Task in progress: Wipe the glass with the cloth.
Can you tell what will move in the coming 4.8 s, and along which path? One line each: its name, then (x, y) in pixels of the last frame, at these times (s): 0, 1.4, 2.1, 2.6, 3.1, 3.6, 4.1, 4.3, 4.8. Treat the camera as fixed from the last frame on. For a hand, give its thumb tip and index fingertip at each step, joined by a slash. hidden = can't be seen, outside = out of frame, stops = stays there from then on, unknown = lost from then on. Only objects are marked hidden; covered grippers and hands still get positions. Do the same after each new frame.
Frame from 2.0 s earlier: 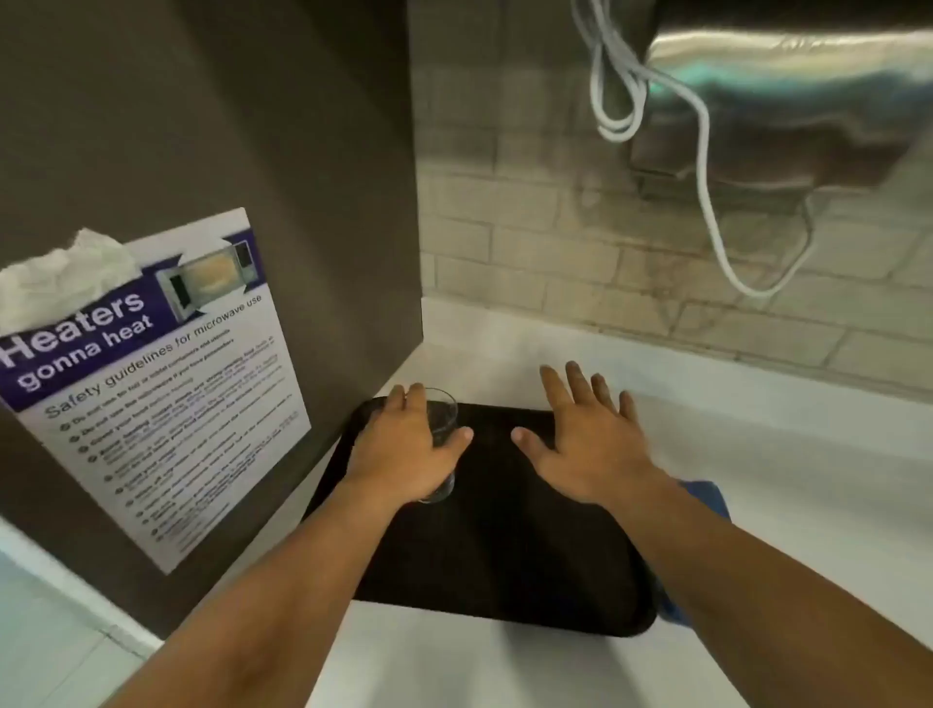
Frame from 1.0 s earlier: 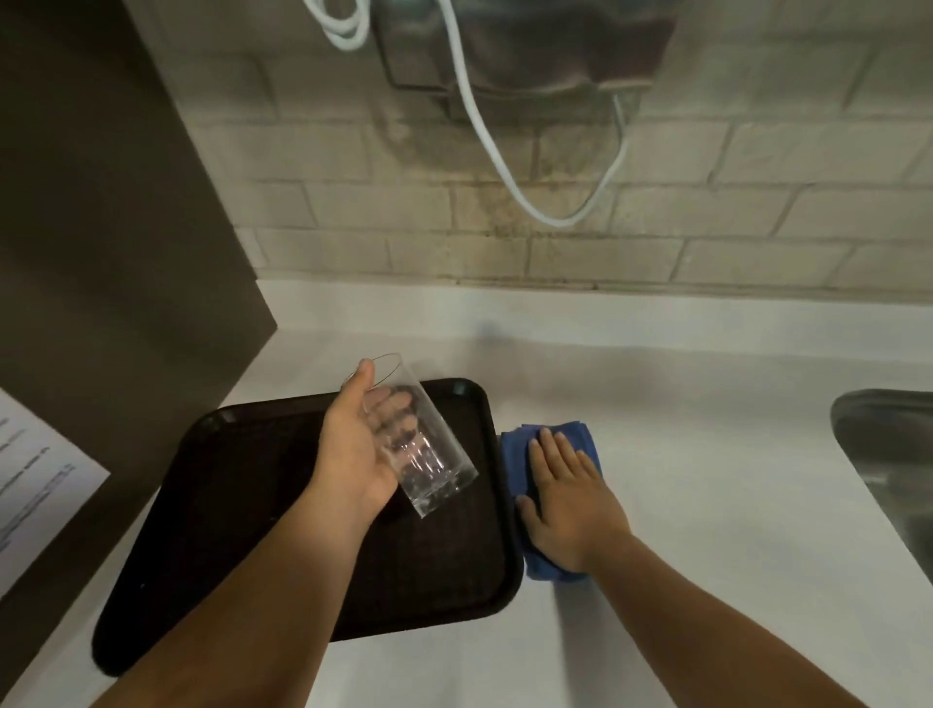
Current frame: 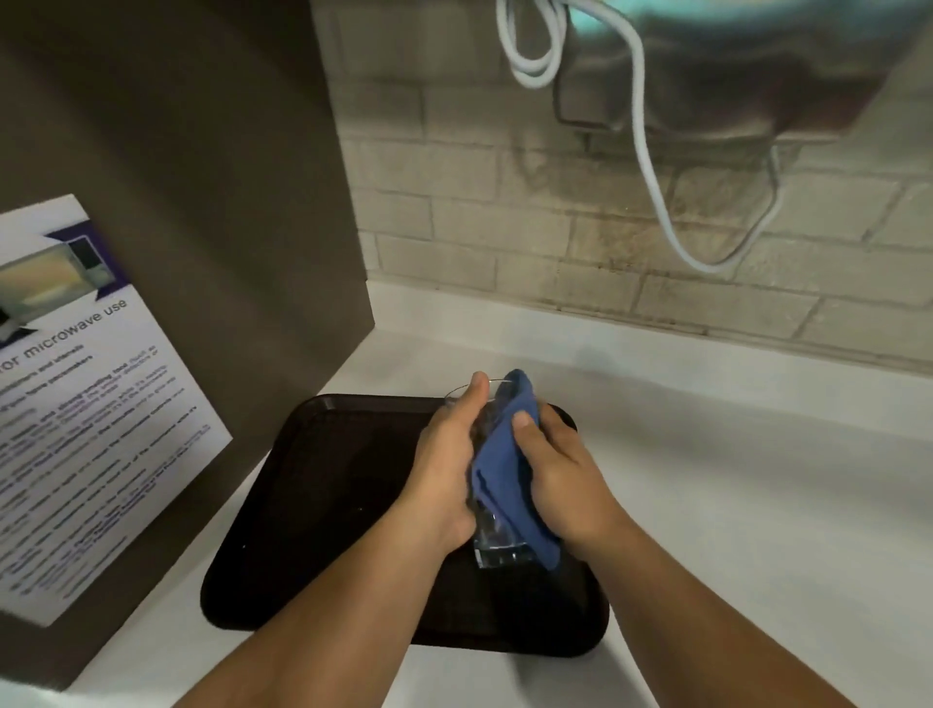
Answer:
clear drinking glass: (491, 474) (463, 418) (467, 425) (465, 406) (463, 403) (458, 391) (461, 403) (461, 409) (456, 371)
blue cloth: (509, 470) (472, 427) (487, 422) (514, 431) (503, 419) (501, 423) (477, 409) (475, 409) (464, 431)
left hand: (502, 366)/(507, 407) (473, 320)/(475, 368) (466, 330)/(473, 369) (442, 316)/(477, 364) (433, 311)/(476, 362) (431, 301)/(472, 352) (451, 309)/(460, 357) (471, 313)/(488, 356) (431, 299)/(451, 349)
right hand: (513, 410)/(487, 404) (484, 368)/(476, 377) (501, 351)/(471, 380) (504, 377)/(474, 393) (500, 353)/(472, 382) (500, 350)/(474, 375) (500, 336)/(477, 357) (494, 340)/(488, 344) (468, 382)/(464, 384)

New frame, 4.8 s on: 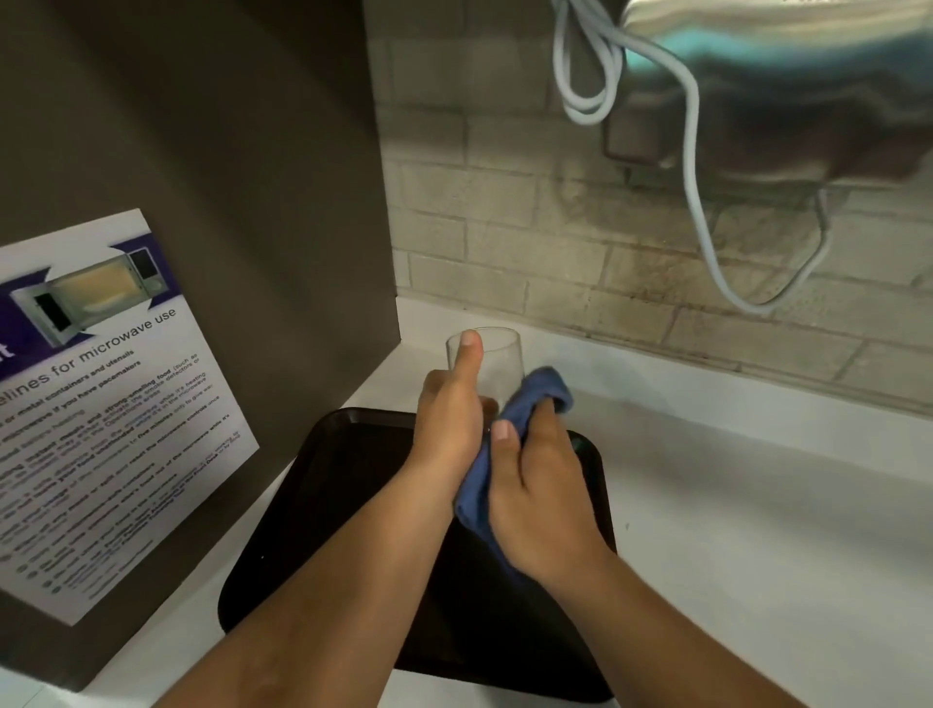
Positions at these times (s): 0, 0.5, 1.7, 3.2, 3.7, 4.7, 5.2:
blue cloth: (496, 460) (487, 459) (513, 409) (531, 406) (522, 397) (514, 407) (532, 416)
left hand: (469, 324)/(484, 374) (456, 319)/(483, 365) (470, 320)/(511, 364) (468, 316)/(525, 366) (466, 304)/(505, 354) (458, 302)/(508, 357) (458, 302)/(512, 372)
right hand: (504, 411)/(498, 411) (499, 412)/(490, 416) (539, 324)/(508, 354) (561, 317)/(519, 359) (552, 310)/(515, 341) (540, 319)/(513, 329) (548, 331)/(500, 367)

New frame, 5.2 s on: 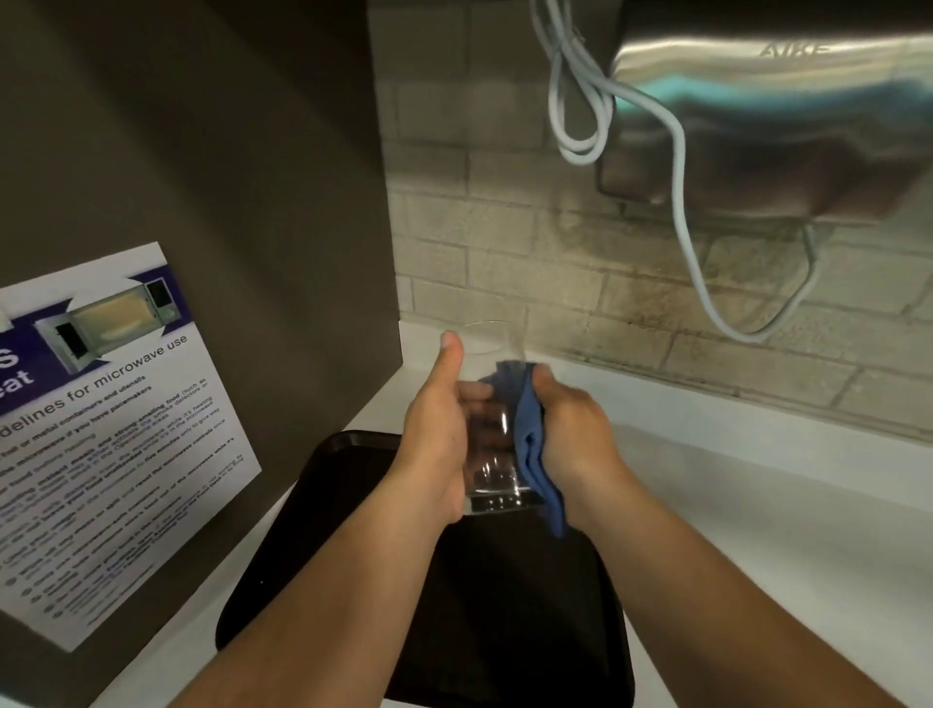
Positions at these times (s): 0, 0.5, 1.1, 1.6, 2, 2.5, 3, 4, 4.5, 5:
clear drinking glass: (493, 419) (487, 413) (485, 430) (476, 419) (483, 407) (494, 430) (477, 411) (495, 431) (476, 407) (498, 417)
blue cloth: (531, 441) (527, 432) (503, 426) (501, 470) (516, 424) (514, 418) (506, 478) (518, 424) (528, 460) (523, 394)
left hand: (459, 330)/(511, 397) (448, 317)/(504, 378) (460, 332)/(469, 376) (448, 331)/(493, 388) (436, 317)/(499, 372) (454, 330)/(496, 372) (435, 319)/(485, 378) (456, 329)/(481, 384) (444, 316)/(503, 387) (454, 323)/(514, 369)
right hand: (546, 358)/(499, 392) (548, 347)/(509, 392) (535, 343)/(514, 359) (513, 403)/(491, 423) (533, 341)/(497, 391) (540, 332)/(520, 338) (515, 406)/(489, 435) (542, 349)/(509, 359) (518, 410)/(492, 423) (538, 324)/(500, 341)

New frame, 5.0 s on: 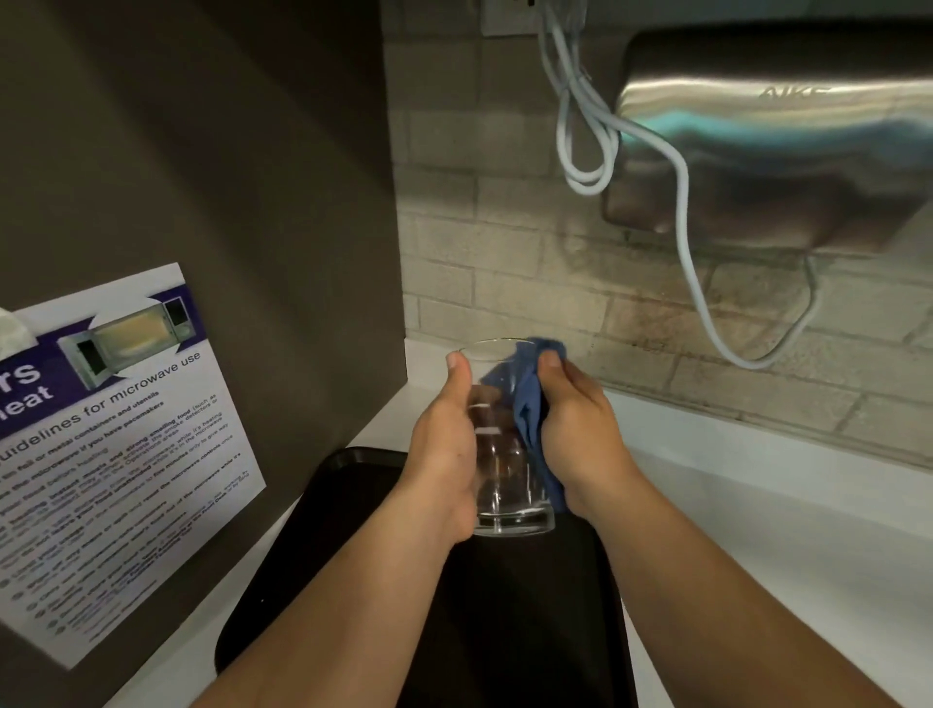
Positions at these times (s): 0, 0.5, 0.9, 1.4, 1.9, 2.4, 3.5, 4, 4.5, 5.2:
clear drinking glass: (504, 439) (492, 437) (494, 455) (474, 430) (469, 425) (491, 447) (486, 430) (498, 448) (488, 444) (485, 449)
blue cloth: (529, 418) (520, 427) (513, 455) (497, 478) (492, 475) (507, 407) (509, 423) (521, 411) (517, 384) (518, 406)
left hand: (462, 346)/(520, 391) (436, 349)/(500, 393) (485, 360)/(509, 400) (442, 343)/(491, 406) (435, 335)/(477, 390) (494, 353)/(520, 386) (464, 335)/(512, 387) (479, 344)/(523, 399) (457, 354)/(501, 393) (471, 349)/(513, 392)
right hand: (545, 349)/(507, 364) (540, 353)/(498, 384) (535, 402)/(514, 416) (508, 428)/(491, 447) (503, 425)/(483, 453) (527, 367)/(515, 385) (524, 369)/(508, 376) (549, 335)/(512, 369) (507, 369)/(506, 364) (515, 383)/(507, 396)

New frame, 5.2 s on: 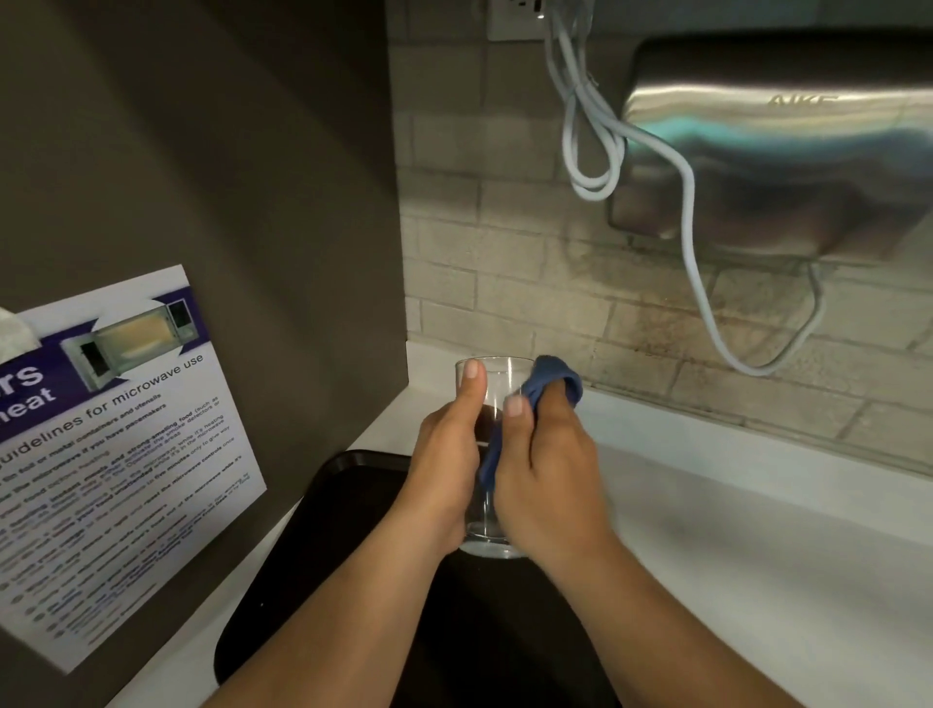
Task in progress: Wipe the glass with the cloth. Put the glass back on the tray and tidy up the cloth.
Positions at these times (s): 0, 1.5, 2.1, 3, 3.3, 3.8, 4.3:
clear drinking glass: (490, 455) (404, 473) (418, 528) stops
blue cloth: (522, 412) (519, 527) (540, 511) (558, 474) (690, 540) (702, 685) (681, 684)
left hand: (475, 354)/(516, 397) (438, 467)/(405, 429) (443, 480)/(421, 430) (569, 392)/(581, 398) (645, 454)/(657, 459) outside outside/(671, 592)
right hand: (519, 389)/(511, 402) (558, 422)/(487, 499) (583, 376)/(498, 482) (609, 435)/(613, 439) (739, 492)/(736, 492) outside (693, 686)/(692, 603)

